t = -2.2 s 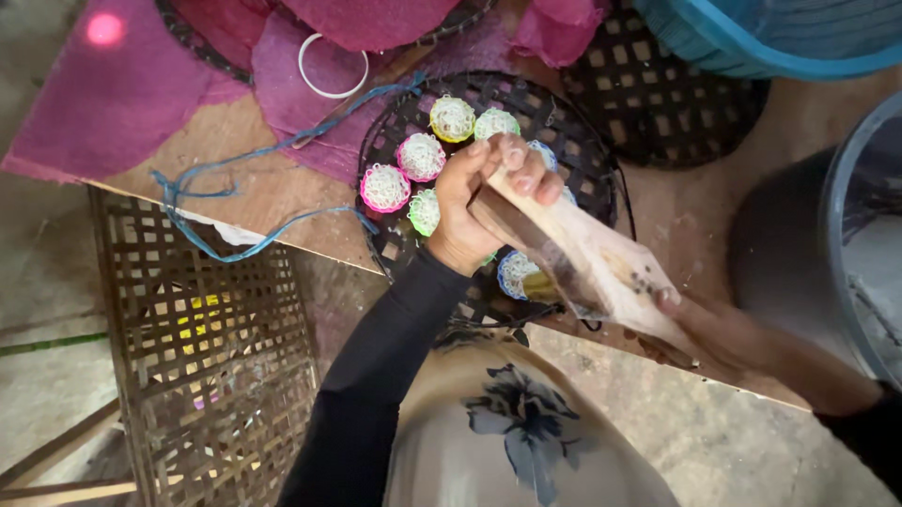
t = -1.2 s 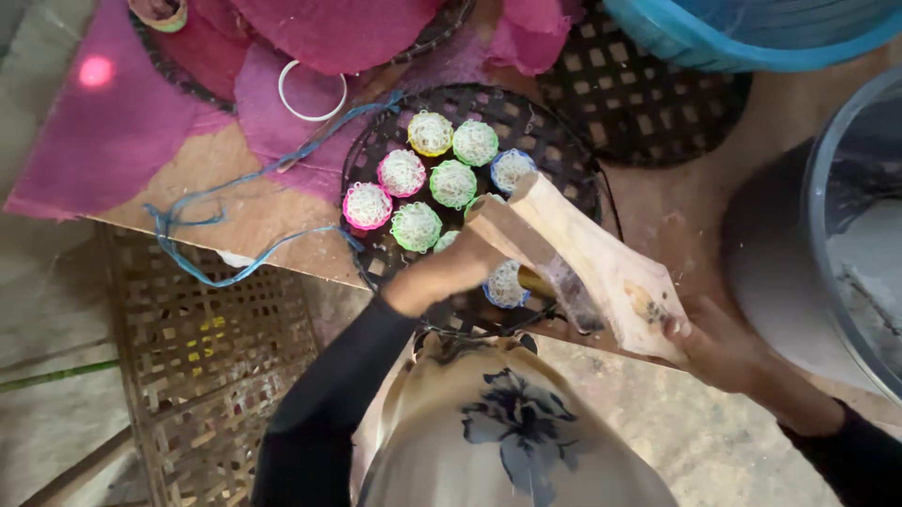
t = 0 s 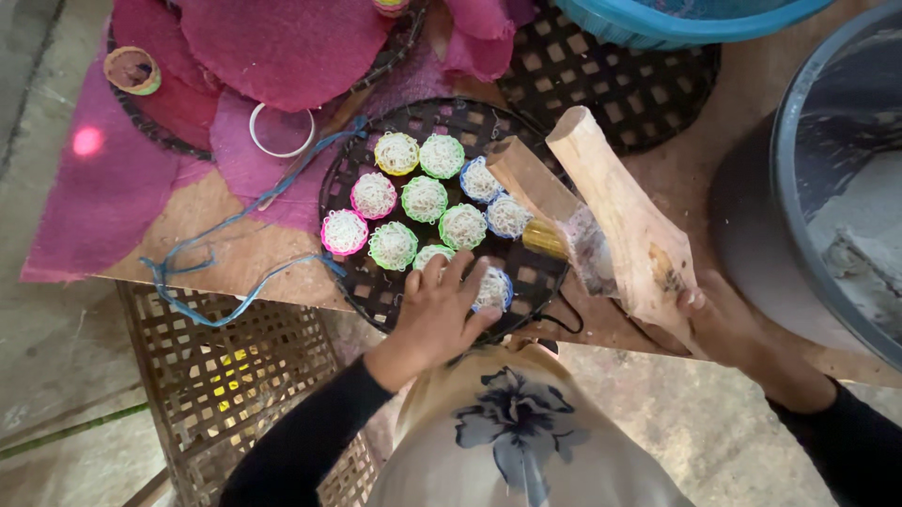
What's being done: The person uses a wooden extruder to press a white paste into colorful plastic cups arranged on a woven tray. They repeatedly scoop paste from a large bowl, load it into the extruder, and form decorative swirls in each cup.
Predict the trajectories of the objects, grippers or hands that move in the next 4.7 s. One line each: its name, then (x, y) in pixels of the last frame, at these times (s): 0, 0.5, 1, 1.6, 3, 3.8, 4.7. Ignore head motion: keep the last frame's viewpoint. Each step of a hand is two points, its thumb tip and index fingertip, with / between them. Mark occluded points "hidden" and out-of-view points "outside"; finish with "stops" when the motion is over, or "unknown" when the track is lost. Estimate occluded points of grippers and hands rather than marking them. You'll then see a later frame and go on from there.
wooden extruder plunger: (645, 253) (431, 275) (262, 307) (269, 295) (184, 350) (572, 277) (550, 279)
wooden extruder barrel: (585, 251) (439, 299) (280, 351) (283, 337) (206, 389) (522, 292) (517, 301)
blue plastic cup: (490, 289) (491, 289) (491, 289) (491, 291) (391, 293) hidden hidden
left hand: (491, 311)/(482, 262) (452, 269)/(442, 230) (331, 313)/(317, 297) (333, 305)/(332, 301) (257, 352)/(254, 347) (325, 186)/(424, 155) (397, 174)/(418, 213)
right hand: (689, 292)/(654, 301) (583, 272)/(535, 301) (520, 333)/(506, 289) (523, 280)/(493, 260) (408, 318)/(391, 262) (660, 321)/(658, 354) (611, 296)/(639, 348)

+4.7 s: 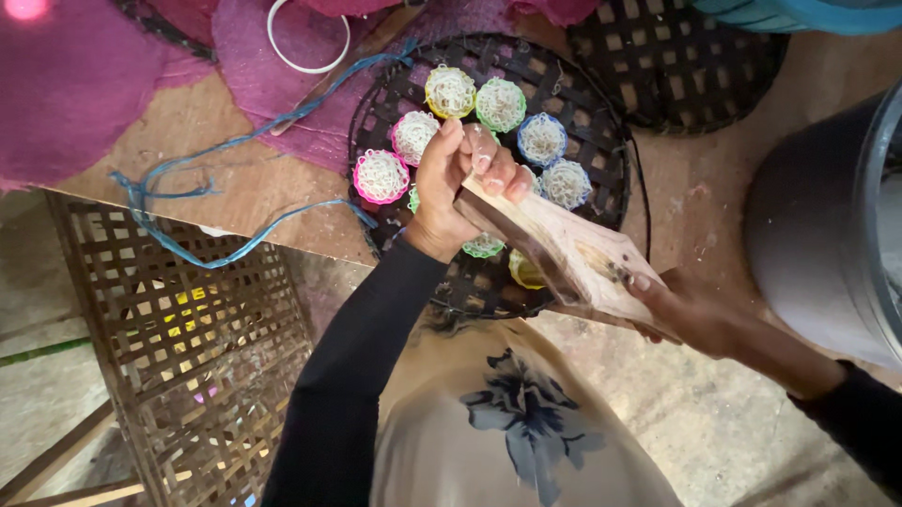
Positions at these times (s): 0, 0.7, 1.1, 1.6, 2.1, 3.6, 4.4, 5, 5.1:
wooden extruder plunger: (589, 256) (567, 248) (582, 246) (597, 253) (592, 261) (258, 258) (246, 251) (265, 239) (265, 239)
wooden extruder barrel: (550, 275) (529, 263) (543, 259) (556, 263) (551, 269) (126, 315) (128, 314) (141, 284) (142, 287)
left hand: (450, 117)/(468, 167) (422, 114)/(439, 153) (437, 107)/(454, 153) (445, 102)/(495, 134) (539, 235)/(554, 221) (320, 260)/(318, 246) (305, 260)/(300, 235) (325, 250)/(308, 226) (325, 249)/(307, 225)
right hand: (636, 279)/(648, 331) (615, 277)/(650, 315) (629, 270)/(652, 304) (647, 274)/(649, 297) (644, 284)/(633, 296) (538, 284)/(542, 245) (545, 280)/(532, 253) (556, 288)/(543, 265) (551, 299)/(539, 265)

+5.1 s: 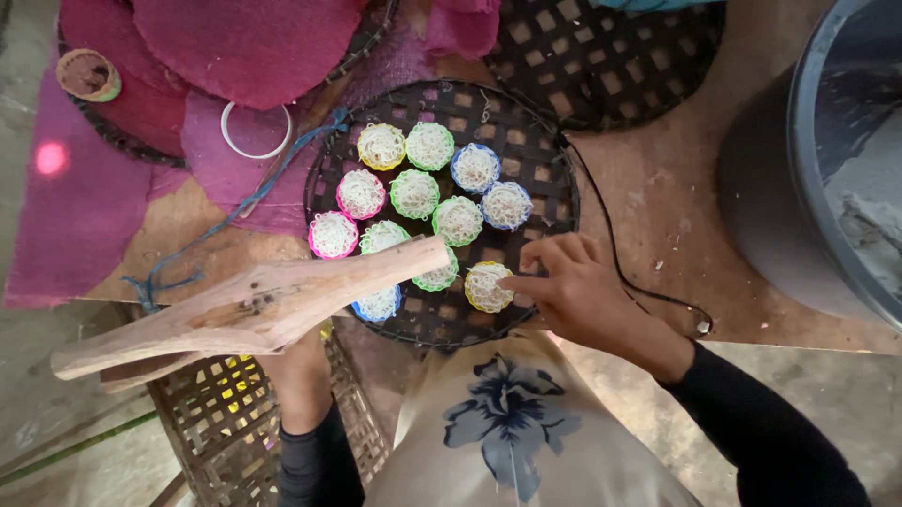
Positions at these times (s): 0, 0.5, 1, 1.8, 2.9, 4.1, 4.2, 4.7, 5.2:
wooden extruder plunger: (257, 307) (248, 321) (237, 332) (296, 334) outside (698, 63) (680, 63) (671, 77) (672, 35)
wooden extruder barrel: (155, 369) (149, 391) (139, 410) hidden (615, 305) (671, 288) (661, 290) (644, 256) (686, 184)
yellow plastic cup: (489, 286) (492, 285) (495, 286) (418, 316) stops
long wooden-handled spatula: hidden hidden hidden hidden outside outside outside (843, 259) outside
left hand: (312, 305)/(293, 287) (302, 315)/(283, 299) (288, 319)/(272, 310) (339, 307)/(321, 290) (588, 313)/(582, 288) (666, 182)/(615, 150) (635, 197)/(600, 138) (639, 175)/(608, 131) (700, 134)/(669, 87)
right hand: (529, 315)/(508, 285) (519, 299)/(494, 257) (502, 315)/(490, 249) (495, 289)/(495, 259) outside outside/(886, 182) outside/(873, 185) (832, 269)/(799, 258) outside

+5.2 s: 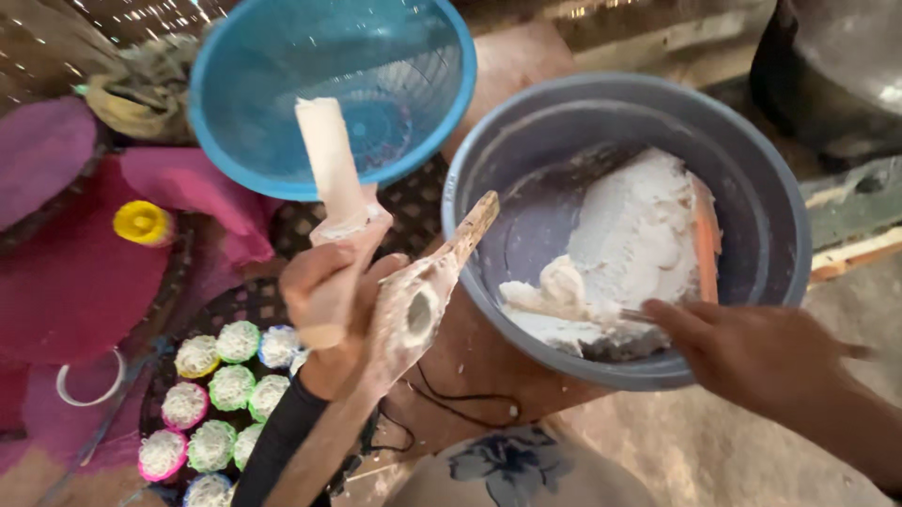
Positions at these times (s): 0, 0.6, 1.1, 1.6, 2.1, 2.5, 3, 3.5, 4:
wooden extruder plunger: (345, 225) (372, 233) (261, 217) (283, 215) (310, 219) (292, 227) (366, 414) (446, 353) (470, 416)
wooden extruder barrel: (413, 313) (443, 287) (327, 259) (332, 276) (365, 282) (233, 289) (234, 350) (308, 400) (392, 432)
long wooden-handled spatula: (655, 318) (541, 310) (512, 349) (435, 354) (445, 321) (611, 279) (603, 331) stops
left hand: (402, 277)/(368, 253) (431, 245)/(404, 238) (279, 222)/(342, 225) (319, 211)/(349, 199) (334, 229)/(354, 212) (231, 248)/(245, 220) (315, 289)/(320, 252) (354, 402)/(341, 377) (404, 454)/(389, 441)
right hand: (686, 345)/(652, 308) (562, 330)/(535, 289) (589, 387)/(569, 337) (485, 390)/(467, 352) (486, 357)/(481, 324) (664, 329)/(658, 306) (380, 439)/(367, 393) (441, 393)/(447, 293) (468, 485)/(493, 386)

